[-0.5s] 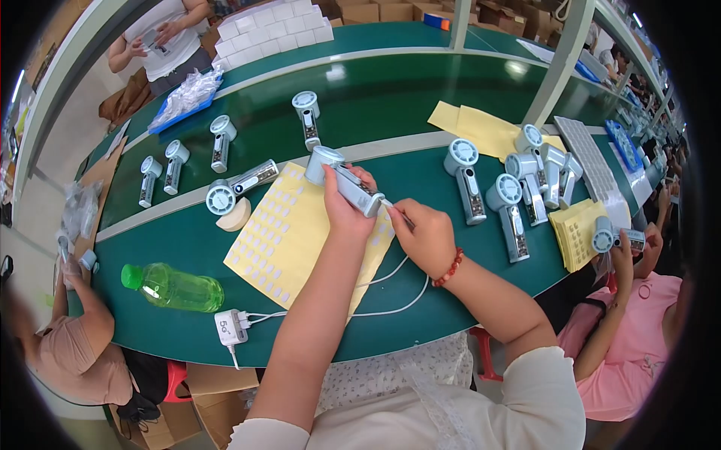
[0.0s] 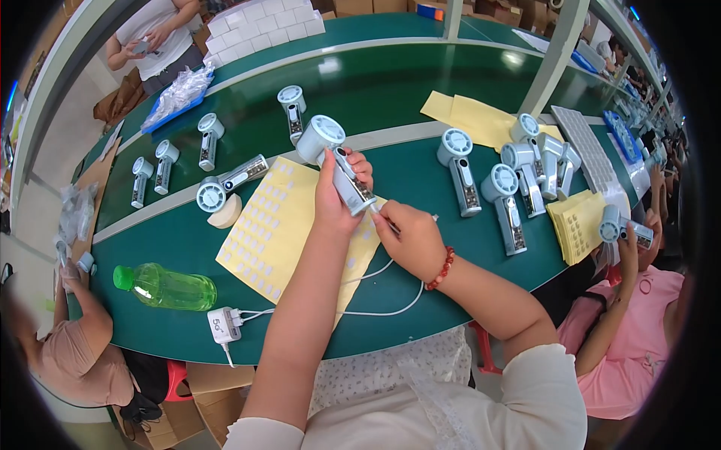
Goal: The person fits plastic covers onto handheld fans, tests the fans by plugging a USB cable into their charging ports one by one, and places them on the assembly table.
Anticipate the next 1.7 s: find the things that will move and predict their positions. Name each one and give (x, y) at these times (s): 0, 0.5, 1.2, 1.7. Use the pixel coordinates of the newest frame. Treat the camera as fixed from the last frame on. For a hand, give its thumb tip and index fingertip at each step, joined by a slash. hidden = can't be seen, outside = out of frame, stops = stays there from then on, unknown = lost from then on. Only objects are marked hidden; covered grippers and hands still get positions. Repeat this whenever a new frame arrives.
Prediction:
light blue handheld fan: (336, 164) (335, 163) (319, 163) (339, 149)
left hand: (325, 150)/(345, 153) (324, 149)/(344, 150) (300, 152)/(320, 147) (318, 145)/(352, 137)
right hand: (376, 219)/(387, 222) (371, 213)/(377, 223) (370, 226)/(383, 220) (351, 172)/(366, 173)

